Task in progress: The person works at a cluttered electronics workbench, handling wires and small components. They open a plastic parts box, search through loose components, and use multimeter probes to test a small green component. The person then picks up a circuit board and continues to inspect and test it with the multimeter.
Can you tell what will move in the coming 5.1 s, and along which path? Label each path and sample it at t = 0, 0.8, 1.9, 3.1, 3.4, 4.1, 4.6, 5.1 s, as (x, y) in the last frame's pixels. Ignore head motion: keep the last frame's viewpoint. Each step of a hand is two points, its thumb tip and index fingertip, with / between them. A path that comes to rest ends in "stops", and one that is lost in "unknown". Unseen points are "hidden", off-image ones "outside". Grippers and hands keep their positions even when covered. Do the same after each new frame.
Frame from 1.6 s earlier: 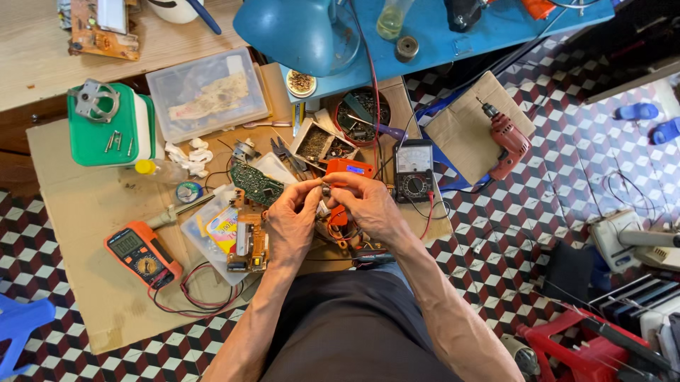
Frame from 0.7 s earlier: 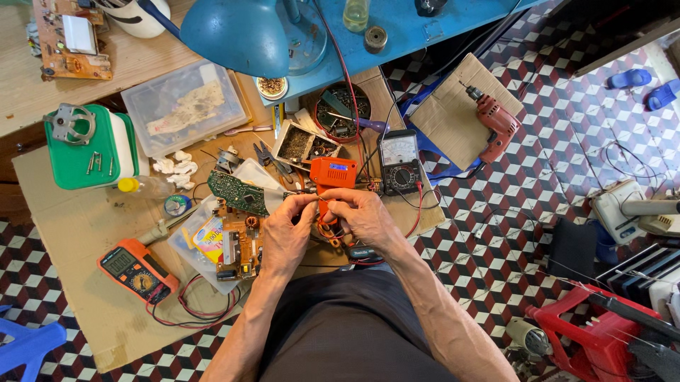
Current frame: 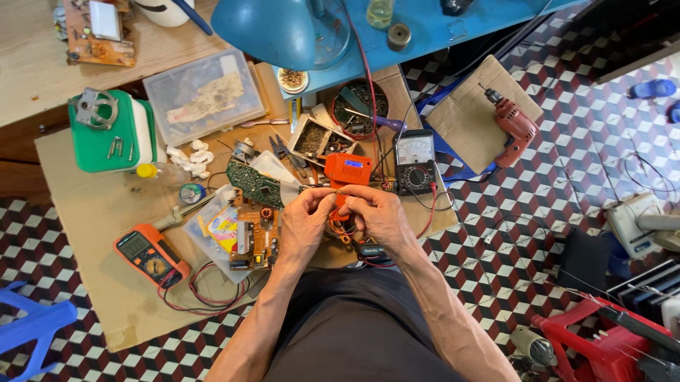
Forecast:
red test probe with lead: hidden hidden hidden (353, 229) (351, 230) (356, 227) (359, 228) (403, 137)
black test probe with lead: hidden hidden hidden (321, 235) (321, 236) (323, 251) (336, 248) (351, 239)
left hand: (331, 196)/(334, 192) (332, 198)/(335, 194) (332, 202)/(336, 198) (327, 202)/(337, 195) (323, 201)/(330, 193) (324, 201)/(337, 201) (331, 196)/(340, 196) (321, 216)/(343, 205)
right hand: (350, 200)/(340, 192) (347, 202)/(341, 192) (349, 205)/(342, 196) (343, 195)/(340, 197) (345, 195)/(338, 201) (347, 195)/(343, 202) (346, 190)/(343, 200) (387, 68)/(387, 73)

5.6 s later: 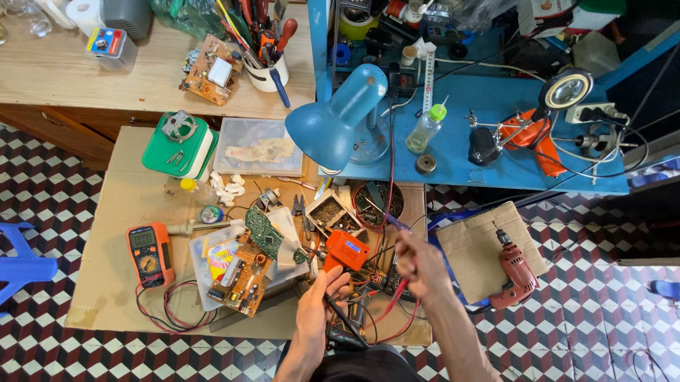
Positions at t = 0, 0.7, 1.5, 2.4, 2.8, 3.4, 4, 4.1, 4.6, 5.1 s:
clear plastic parts box with worn label: (259, 146) (259, 146) (259, 146) (225, 135) (54, 154) (87, 199) (91, 199) (95, 200) (94, 208) (98, 217)
red test probe with lead: (398, 292) (355, 269) hidden hidden hidden hidden hidden hidden hidden hidden
black test probe with lead: (335, 309) (351, 275) hidden hidden hidden hidden hidden hidden hidden hidden
left hand: (320, 275)/(338, 273) (315, 263)/(298, 240) (264, 165)/(274, 176) (205, 154)/(217, 164) (49, 194)/(67, 191) (84, 232)/(102, 229) (84, 236)/(91, 231) (87, 237)/(93, 232) (86, 244)/(94, 236) (91, 253)/(110, 246)
right hand: (408, 234)/(401, 244) (345, 293)/(341, 295) (337, 256)/(347, 246) (361, 263)/(369, 256) (301, 214)/(304, 211) (280, 178)/(285, 176) (285, 195)/(291, 192) (288, 197)/(294, 195) (302, 211)/(307, 207) (287, 228)/(291, 224)

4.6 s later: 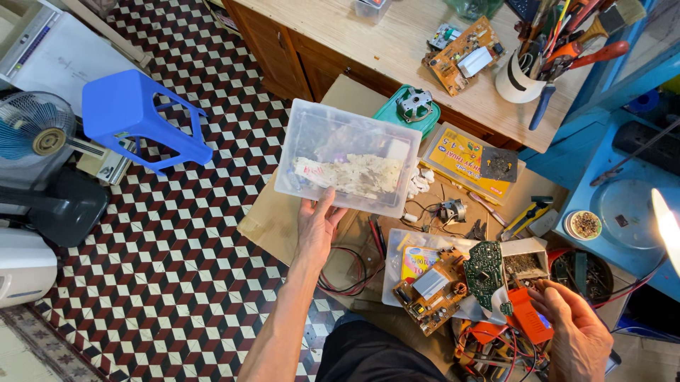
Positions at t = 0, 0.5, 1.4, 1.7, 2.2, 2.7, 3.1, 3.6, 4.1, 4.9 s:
clear plastic parts box with worn label: (348, 158) (342, 166) (352, 160) (354, 147) (377, 154) (371, 160) (348, 179) (365, 244) (386, 262) (220, 196)
green circuit board with ribbon cable: (483, 273) (483, 273) (483, 273) (483, 273) (483, 273) (483, 273) (478, 267) (460, 265) (463, 287) (407, 186)
orange-brown circuit board with heatsink: (433, 290) (433, 290) (433, 290) (433, 290) (433, 290) (433, 290) (433, 289) (429, 296) (414, 321) (364, 171)
left hand: (331, 192)/(321, 176) (323, 198)/(325, 190) (330, 191)/(330, 182) (334, 179)/(333, 168) (350, 182)/(348, 170) (345, 191)/(349, 183) (325, 211)/(329, 200) (338, 276)/(348, 267) (361, 296)/(369, 285) (210, 233)/(213, 220)
right hand: (554, 290)/(548, 283) (532, 299)/(523, 290) (524, 291)/(518, 283) (526, 298)/(519, 289) (533, 294)/(525, 285) (485, 285)/(513, 274) (483, 283)/(491, 274) (458, 275)/(475, 262) (459, 294)/(466, 290) (399, 187)/(406, 179)

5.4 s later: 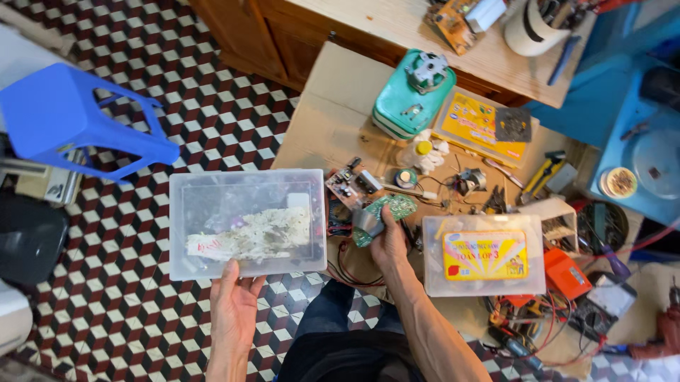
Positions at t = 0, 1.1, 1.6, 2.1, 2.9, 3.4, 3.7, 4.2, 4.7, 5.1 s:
clear plastic parts box with worn label: (248, 224) (483, 279) (473, 275) (484, 294) (502, 288) (530, 294) (567, 291) stops
small round tin of metal bits: (618, 183) (618, 183) (618, 183) (618, 183) (618, 183) (618, 183) (618, 183) (598, 229) (599, 220) (623, 214)
left hand: (232, 262)/(233, 247) (434, 274)/(413, 252) (419, 250)/(417, 237) (435, 248)/(441, 256) (467, 244)/(447, 230) (494, 235)/(467, 217) (624, 248)/(626, 210) (663, 254)/(678, 215) (679, 254)/outside outside
right hand: (386, 208)/(381, 201) (534, 255)/(527, 240) (539, 276)/(503, 264) (544, 315)/(516, 301) (567, 307)/(544, 293) (647, 280)/(648, 273) (659, 249)/(663, 245) (666, 264)/(666, 252) outside (672, 308)/(673, 291)

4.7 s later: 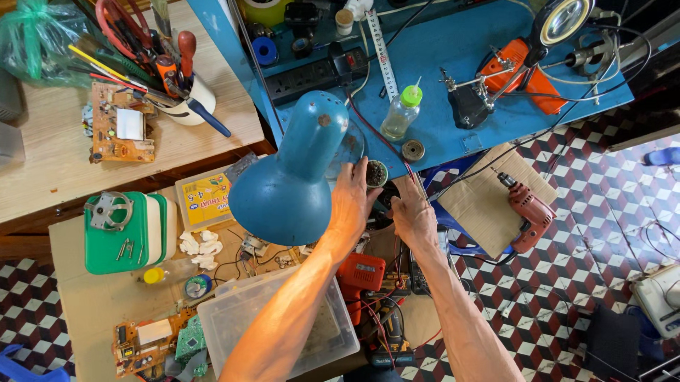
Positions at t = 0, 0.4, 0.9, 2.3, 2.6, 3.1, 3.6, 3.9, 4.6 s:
clear plastic parts box with worn label: (278, 324) (278, 324) (278, 346) (280, 347) (281, 342) (280, 334) (283, 327) (283, 329) (289, 320)
small round tin of metal bits: (374, 174) (385, 165) stops
small white rectangular case: hidden hidden hidden hidden hidden (322, 328) (322, 328) (325, 330) (235, 345)
small clear bag of components: hidden hidden hidden hidden hidden (276, 329) (280, 321) (255, 353) (255, 353)
left hand: (379, 191)/(364, 158) (333, 215)/(317, 195) (222, 369)/(213, 354) outside outside (192, 240)/(204, 239) (288, 324)/(279, 307) (333, 359)/(307, 315) outside/(214, 345)
right hand: (394, 200)/(408, 175) (386, 248)/(390, 226) (345, 312)/(343, 305) (350, 349)/(341, 320) (348, 337)/(347, 321) (344, 345)/(336, 320) (343, 337)/(337, 314) (340, 342)/(336, 317) (341, 336)/(338, 312)

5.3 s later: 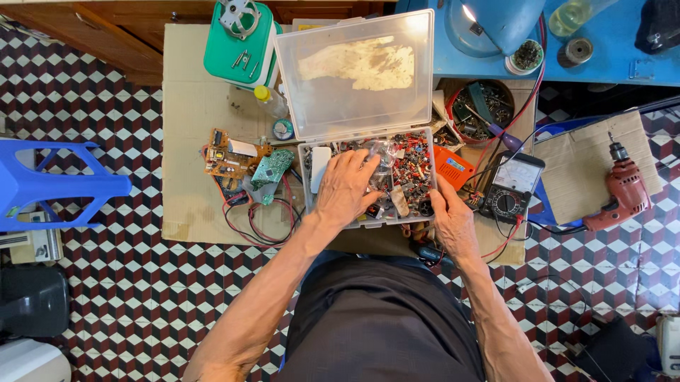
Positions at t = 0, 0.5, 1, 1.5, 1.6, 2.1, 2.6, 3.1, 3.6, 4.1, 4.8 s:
small clear bag of components: (374, 161) (368, 162) (366, 161) (363, 160) (362, 154) hidden hidden hidden hidden hidden hidden
left hand: (377, 196)/(377, 156) (377, 206)/(368, 174) (356, 196)/(364, 179) (372, 182)/(374, 171) (377, 179)/(378, 170) (411, 157)/(415, 141) (420, 138)/(416, 131) (425, 142)/(421, 132) (425, 137)/(420, 135) (417, 142)/(415, 138) (419, 156)/(417, 149)
right hand: (434, 191)/(435, 174) (385, 192)/(378, 166) (381, 195)/(368, 173) (391, 197)/(385, 192) (405, 198)/(400, 192) (433, 185)/(434, 174) (428, 162)/(433, 146) (428, 162)/(433, 151) (428, 164)/(433, 151) (431, 163)/(435, 153) (428, 156)/(433, 147)

